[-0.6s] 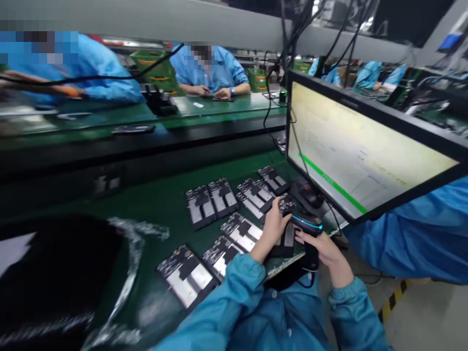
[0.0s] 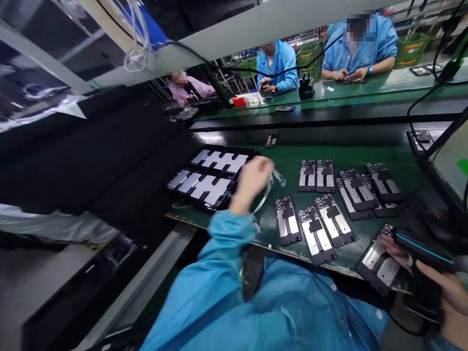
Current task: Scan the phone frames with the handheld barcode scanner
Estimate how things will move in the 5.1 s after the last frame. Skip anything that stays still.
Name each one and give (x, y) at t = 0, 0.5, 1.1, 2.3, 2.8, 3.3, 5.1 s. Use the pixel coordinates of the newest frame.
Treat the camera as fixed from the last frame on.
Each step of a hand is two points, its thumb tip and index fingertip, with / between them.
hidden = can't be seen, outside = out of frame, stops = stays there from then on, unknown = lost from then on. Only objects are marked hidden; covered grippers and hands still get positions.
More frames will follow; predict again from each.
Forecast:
black handheld barcode scanner: (426, 252) (430, 241) (399, 249) (465, 318) outside (363, 209) (322, 210)
black phone frame: (380, 260) (380, 260) (380, 260) (367, 266) (392, 147) stops
black phone frame: (272, 139) (272, 139) (272, 139) (272, 139) (272, 139) (288, 134) hidden
flat grey phone battery: hidden (198, 172) (362, 208) (376, 283) hidden hidden hidden
left hand: (275, 172)/(275, 172) (215, 161)/(206, 158) (366, 199)/(366, 190) (376, 253)/(376, 230) (319, 133)/(312, 129) (286, 131)/(296, 136) unknown
right hand: (413, 263)/(402, 248) (412, 248)/(402, 235) (384, 261)/(382, 236) (435, 317)/(427, 294) (421, 266)/(418, 248) (347, 221)/(345, 225) (311, 227)/(313, 217)

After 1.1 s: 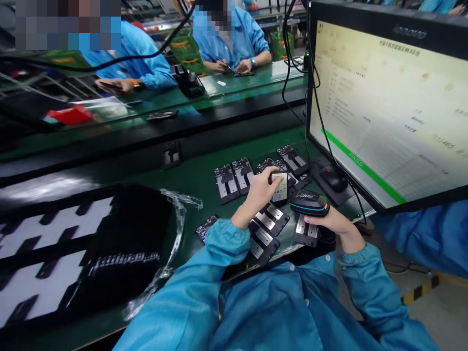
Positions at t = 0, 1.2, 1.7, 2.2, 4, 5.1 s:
black handheld barcode scanner: (310, 205) (348, 224) (350, 196) (271, 190) (231, 213) (218, 238)
black phone frame: (307, 229) (306, 227) (296, 124) stops
black phone frame: (171, 154) (171, 154) (171, 154) (183, 146) hidden (228, 185)
flat grey phone battery: (279, 186) (308, 238) hidden hidden hidden hidden
left hand: (279, 177)/(277, 169) (302, 215)/(297, 198) (217, 128)/(207, 126) (160, 137)/(183, 139) unknown
right hand: (303, 220)/(298, 201) (336, 236)/(331, 224) (330, 205)/(326, 194) (261, 208)/(263, 212) (225, 236)/(224, 225) (219, 260)/(208, 249)

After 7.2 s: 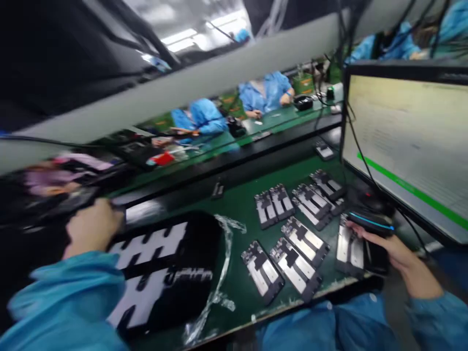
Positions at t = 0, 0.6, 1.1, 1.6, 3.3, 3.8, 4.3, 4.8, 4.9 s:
black handheld barcode scanner: (371, 221) (361, 230) (383, 216) (392, 217) hidden (387, 223) (319, 233) (340, 268) (340, 269)
black phone frame: (351, 246) (351, 246) (351, 246) (351, 246) (297, 165) (302, 156) stops
black phone frame: (218, 188) (218, 188) (218, 188) (218, 188) (218, 188) (239, 165) (251, 187) (298, 227) (293, 230)
flat grey phone battery: hidden (323, 203) (319, 204) (341, 229) (301, 169) hidden hidden hidden hidden
right hand: (364, 233)/(356, 223) (353, 244)/(346, 222) (374, 227)/(361, 223) (382, 221)/(367, 222) unknown

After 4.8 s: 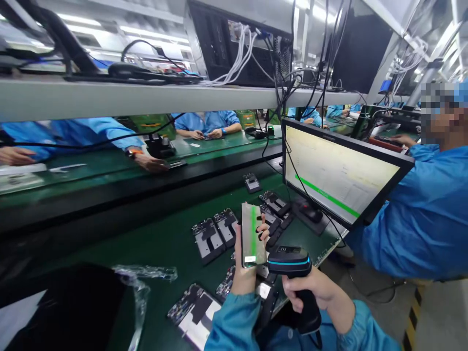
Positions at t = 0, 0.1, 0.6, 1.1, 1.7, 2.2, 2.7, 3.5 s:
black handheld barcode scanner: (290, 261) (289, 262) (288, 259) (265, 249) (246, 249) (255, 251) (263, 253) (270, 255)
black phone frame: (253, 235) (248, 239) (213, 245) (200, 238) (196, 235) (202, 237) (218, 234) (228, 232)
left hand: (243, 224)/(257, 214) (241, 232)/(253, 218) (244, 220)/(249, 220) (240, 221)/(236, 221) (218, 228)/(224, 241) (224, 232)/(221, 249) (227, 229)/(224, 240) (229, 226)/(226, 231)
right hand: (287, 290)/(290, 290) (286, 292)/(289, 292) (276, 287)/(279, 283) (257, 271)/(261, 262) (237, 273)/(239, 259) (243, 277)/(247, 262) (252, 280)/(253, 266) (262, 280)/(264, 263)

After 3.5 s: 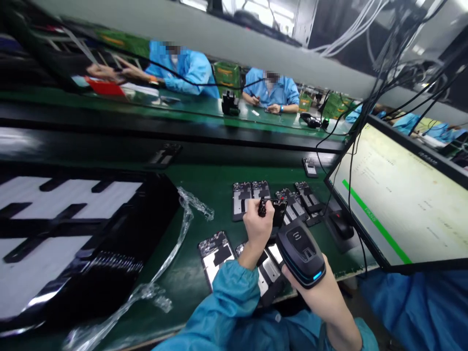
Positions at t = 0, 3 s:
black handheld barcode scanner: (301, 253) (333, 243)
black phone frame: (273, 211) (316, 263)
left hand: (268, 202)/(264, 205) (277, 191)/(278, 186)
right hand: (286, 272)/(292, 257) (325, 255)/(320, 244)

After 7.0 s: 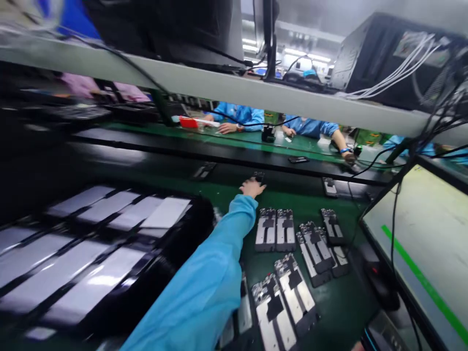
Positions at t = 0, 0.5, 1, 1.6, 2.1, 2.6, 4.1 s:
black handheld barcode scanner: hidden hidden (329, 315) outside (313, 318) (293, 291) (291, 326)
black phone frame: (257, 179) (265, 173) (321, 229) (307, 266) (284, 262) (276, 248) (276, 257)
left hand: (268, 186)/(258, 182) (268, 181)/(261, 179) (283, 204)/(300, 210) (295, 235)/(317, 246) (299, 246)/(295, 244) (283, 239)/(283, 254) (285, 245)/(283, 247)

